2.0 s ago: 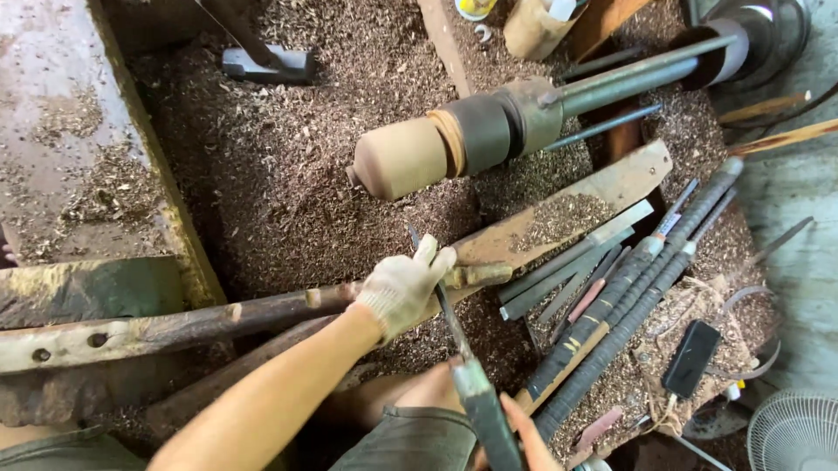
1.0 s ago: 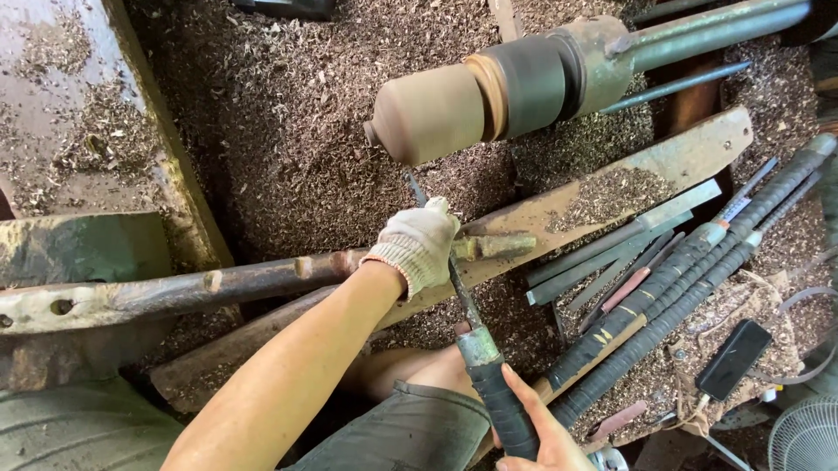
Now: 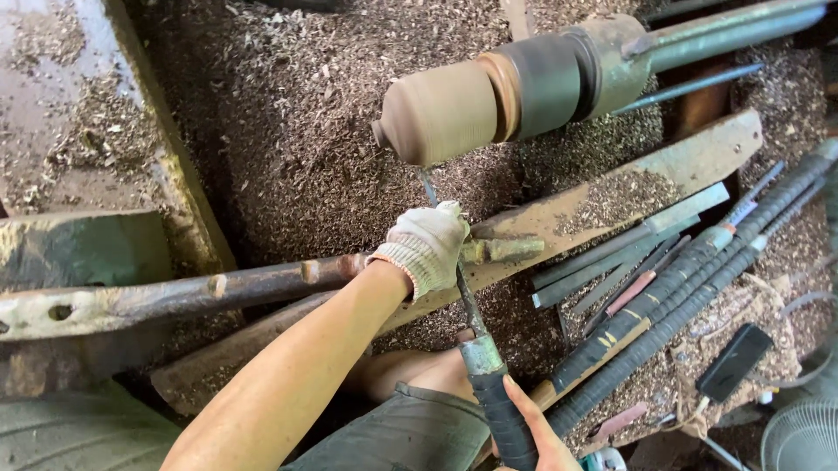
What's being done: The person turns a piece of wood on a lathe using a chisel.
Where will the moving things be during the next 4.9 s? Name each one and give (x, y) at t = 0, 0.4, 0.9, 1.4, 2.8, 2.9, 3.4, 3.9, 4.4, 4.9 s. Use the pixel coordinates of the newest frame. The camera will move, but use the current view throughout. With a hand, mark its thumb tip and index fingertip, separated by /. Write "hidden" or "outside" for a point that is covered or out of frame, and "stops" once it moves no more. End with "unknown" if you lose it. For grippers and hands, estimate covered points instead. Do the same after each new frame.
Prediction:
long chisel with black-wrapped handle: (481, 348) (488, 345) (470, 352) (464, 350) (481, 341) (480, 341) (507, 331) (503, 338) (489, 342) (499, 338)
left hand: (449, 273)/(446, 238) (449, 273)/(440, 237) (441, 274)/(446, 246) (437, 260)/(473, 219) (465, 242)/(467, 217) (467, 238)/(465, 219) (459, 237)/(459, 221) (462, 249)/(462, 226) (475, 232)/(470, 226) (459, 248)/(459, 230)
right hand: (495, 460)/(506, 380) (513, 444)/(517, 376) (478, 449)/(496, 387) (457, 470)/(480, 387) (473, 460)/(498, 382) (472, 457)/(497, 379) (539, 453)/(534, 366) (536, 376)/(514, 395) (517, 383)/(495, 398) (540, 391)/(519, 383)

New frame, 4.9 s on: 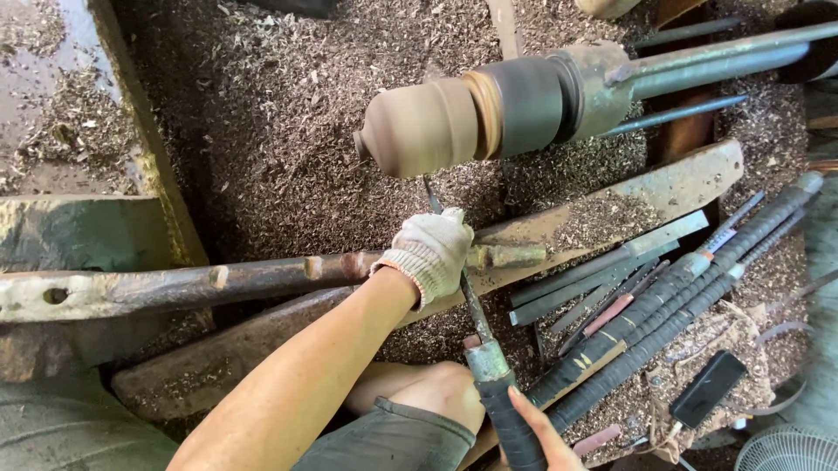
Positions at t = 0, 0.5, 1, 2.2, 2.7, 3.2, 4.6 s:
long chisel with black-wrapped handle: (486, 355) (470, 355) (495, 345) (469, 347) (460, 335) (477, 344) (466, 345)
notched wooden tool rest bar: (219, 283) (219, 283) (219, 283) (219, 283) (219, 283) (219, 283) (231, 212)
left hand: (449, 265)/(450, 246) (447, 261)/(453, 239) (441, 265)/(437, 248) (448, 256)/(463, 221) (447, 246)/(455, 226) (448, 250)/(454, 236) (225, 219)/(228, 172)
right hand: (524, 408)/(503, 399) (473, 469)/(490, 394) (533, 433)/(528, 388) (486, 432)/(497, 382) (451, 452)/(472, 370) outside/(486, 375) (475, 456)/(485, 384)

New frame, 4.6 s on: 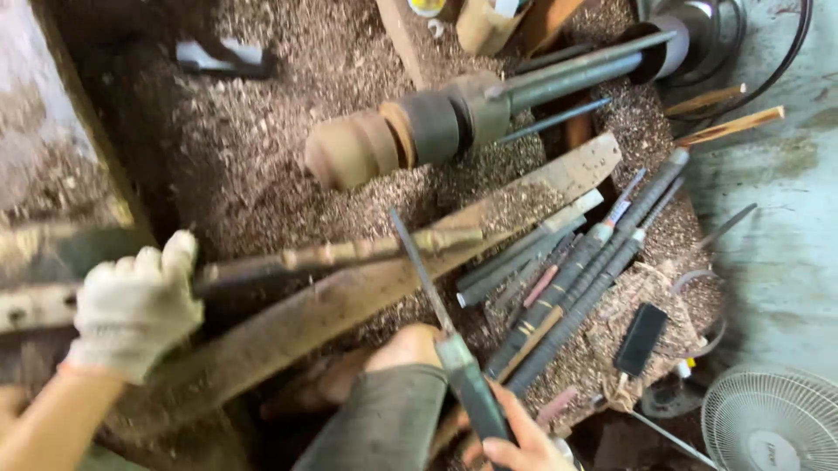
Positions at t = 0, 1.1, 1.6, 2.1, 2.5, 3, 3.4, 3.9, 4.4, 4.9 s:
long chisel with black-wrapped handle: (453, 347) (468, 306) (460, 317) (453, 324) (461, 313) (465, 309) (461, 318) (455, 320) (470, 297) (462, 313)
notched wooden tool rest bar: (209, 279) (244, 323) stops
left hand: (207, 287)/(201, 247) (396, 246)/(407, 221) (419, 221)/(411, 229) (427, 223)/(421, 222) (415, 222)/(409, 225) (406, 227)/(405, 224) (418, 226)/(414, 217) (413, 237)/(418, 225) (405, 238)/(412, 223) (414, 233)/(416, 222)
right hand: (484, 445)/(480, 378) (530, 397)/(496, 328) (506, 421)/(488, 354) (484, 435)/(478, 364) (508, 415)/(488, 348) (525, 406)/(499, 341) (506, 424)/(491, 357) (496, 423)/(483, 356) (532, 387)/(499, 331) (507, 416)/(491, 353)

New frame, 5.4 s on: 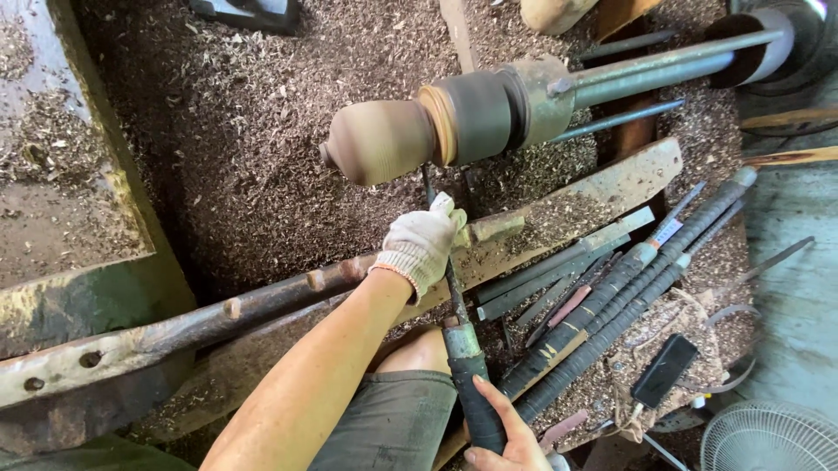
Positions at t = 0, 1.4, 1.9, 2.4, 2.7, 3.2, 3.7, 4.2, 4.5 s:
long chisel with black-wrapped handle: (461, 336) (460, 332) (494, 311) (506, 308) (498, 323) (475, 337) (466, 333) (496, 319) (490, 323)
left hand: (452, 229)/(443, 226) (428, 253)/(439, 227) (432, 242)/(435, 223) (441, 242)/(439, 231) (449, 252)/(450, 229) (439, 256)/(451, 227) (433, 241)/(461, 199) (436, 232)/(453, 207) (437, 232)/(458, 207)
right hand: (472, 454)/(477, 382) (473, 450)/(475, 381) (544, 420)/(521, 358) (561, 403)/(540, 349) (540, 429)/(527, 368) (491, 454)/(494, 390) (489, 454)/(486, 384) (542, 436)/(513, 364) (527, 448)/(509, 380)

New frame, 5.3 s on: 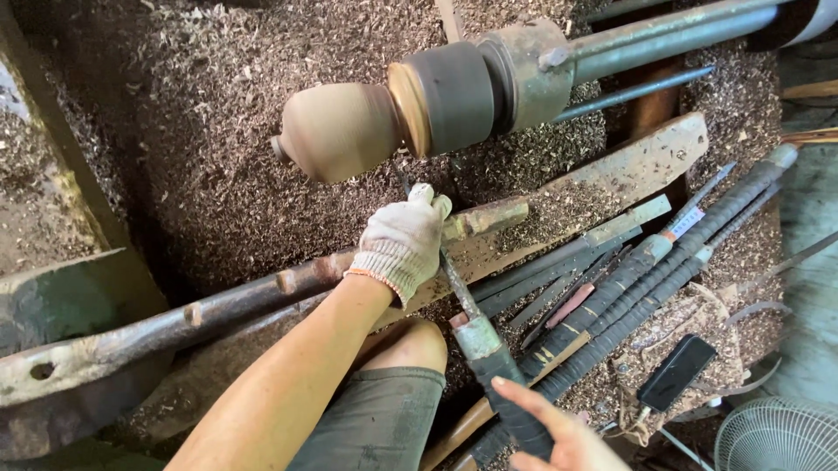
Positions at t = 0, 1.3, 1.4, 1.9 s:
long chisel with black-wrapped handle: (475, 334) (473, 332) (482, 330) (490, 323)
right hand: (515, 460)/(499, 387) (514, 454)/(494, 381) (532, 451)/(507, 377) (541, 435)/(522, 367)

